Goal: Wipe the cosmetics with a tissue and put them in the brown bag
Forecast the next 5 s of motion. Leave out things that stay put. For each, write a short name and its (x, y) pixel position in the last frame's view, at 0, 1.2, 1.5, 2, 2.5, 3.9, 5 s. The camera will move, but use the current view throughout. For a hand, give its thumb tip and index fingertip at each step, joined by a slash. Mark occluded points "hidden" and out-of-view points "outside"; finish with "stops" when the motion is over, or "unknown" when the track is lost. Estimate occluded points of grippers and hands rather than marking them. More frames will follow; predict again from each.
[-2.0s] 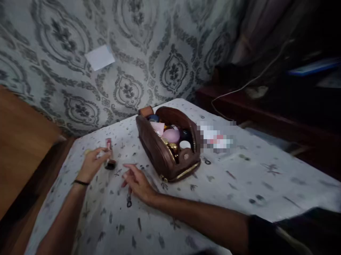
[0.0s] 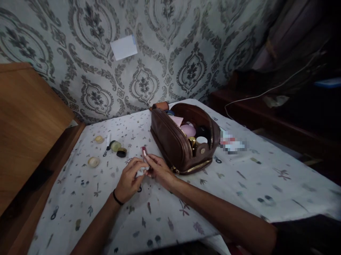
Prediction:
small red and clear cosmetic bottle: (145, 155) (143, 156) (142, 162) (143, 158) (141, 157) (145, 157) (143, 162)
white tissue: (142, 170) (137, 167) (128, 162) (136, 166) (129, 162) (141, 169) (128, 162)
left hand: (145, 170)/(150, 168) (142, 165)/(145, 164) (132, 158)/(133, 155) (140, 164)/(144, 161) (133, 159)/(135, 156) (144, 168)/(148, 167) (133, 159)/(134, 156)

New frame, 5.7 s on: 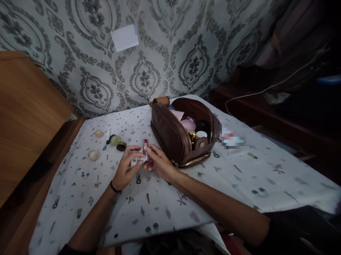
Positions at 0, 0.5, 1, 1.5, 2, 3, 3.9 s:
small red and clear cosmetic bottle: (145, 149) (147, 148) (140, 159) (148, 170) (244, 127) (209, 132) (196, 136)
white tissue: (140, 159) (139, 160) (132, 155) (128, 156) (181, 148) (174, 142) (173, 141)
left hand: (141, 160)/(146, 158) (142, 160)/(146, 155) (134, 152)/(137, 146) (130, 150)/(131, 147) (188, 141)/(196, 132) (181, 138)/(187, 134) (181, 137)/(187, 134)
right hand: (146, 148)/(145, 151) (146, 149)/(147, 154) (137, 163)/(142, 160) (147, 180)/(144, 164) (241, 129)/(237, 129) (206, 134)/(205, 130) (195, 139)/(190, 135)

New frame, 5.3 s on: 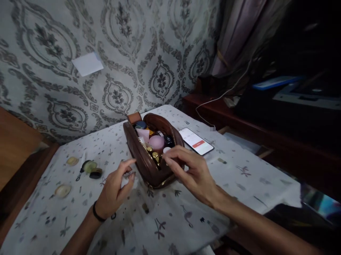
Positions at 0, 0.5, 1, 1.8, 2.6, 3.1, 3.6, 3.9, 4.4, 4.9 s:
white tissue: (128, 172) (106, 187) (98, 185) hidden (75, 172) (99, 196) (94, 199) (99, 198) (104, 196) (100, 201)
green jar with dark lid: (90, 166) (90, 166) (90, 166) hidden (85, 170) (113, 190) (108, 195) (112, 187) (115, 193) (111, 192)
left hand: (131, 173)/(134, 158) (111, 181)/(115, 180) (100, 179)/(105, 178) (89, 163)/(91, 159) (82, 169)/(82, 163) (108, 192)/(109, 178) (100, 184)/(104, 182) (102, 183)/(108, 179) (111, 184)/(109, 186) (106, 181)/(106, 178)

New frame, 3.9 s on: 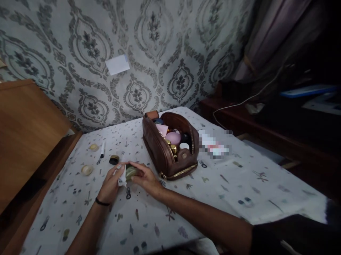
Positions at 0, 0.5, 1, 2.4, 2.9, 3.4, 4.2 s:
white tissue: (122, 177) (126, 176) (122, 181) (118, 184) (124, 187) (123, 191) (129, 192)
left hand: (126, 165)/(128, 164) (132, 168)/(130, 170) (128, 165)/(127, 164) (122, 175)/(121, 165) (123, 170)/(126, 174) (128, 173)/(128, 169) (127, 170)/(134, 169)
right hand: (128, 179)/(127, 163) (125, 191)/(128, 168) (124, 188)/(125, 167) (123, 183)/(128, 163) (124, 180)/(132, 164) (125, 185)/(129, 163) (133, 184)/(132, 168)

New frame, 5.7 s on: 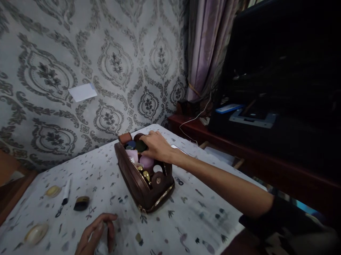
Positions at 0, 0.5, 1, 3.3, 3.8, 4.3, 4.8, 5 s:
white tissue: hidden hidden (106, 242) hidden hidden (104, 234) (102, 241) (98, 238)
right hand: (141, 151)/(141, 143) (139, 155)/(138, 147) (139, 155)/(137, 146) (142, 157)/(138, 147) (145, 160)/(135, 146) (143, 155)/(137, 147) (142, 154)/(136, 145) (142, 153)/(135, 143)

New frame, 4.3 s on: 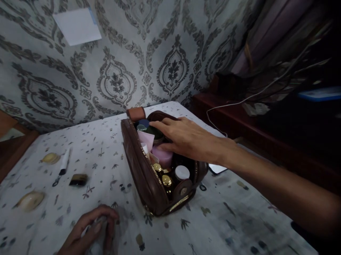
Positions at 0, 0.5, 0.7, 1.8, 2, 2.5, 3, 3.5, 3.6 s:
white tissue: (98, 237) (95, 245) (91, 239) hidden hidden hidden (93, 218) (78, 217) (78, 214)
white tube with black cap: (65, 161) (65, 161) (65, 161) (65, 157) (57, 160) (105, 215) (104, 238) (90, 239) (89, 237)
left hand: (105, 214)/(117, 218) (105, 217)/(118, 219) (99, 209)/(110, 213) (62, 168)/(61, 166) (54, 170)/(55, 166) outside/(112, 244) (95, 210)/(105, 199) (76, 195)/(84, 196) (70, 194)/(83, 194)
right hand: (161, 144)/(152, 129) (159, 141)/(151, 127) (160, 141)/(151, 124) outside outside (95, 229)/(98, 228) (94, 246)/(95, 230) outside/(93, 238) outside/(93, 240)

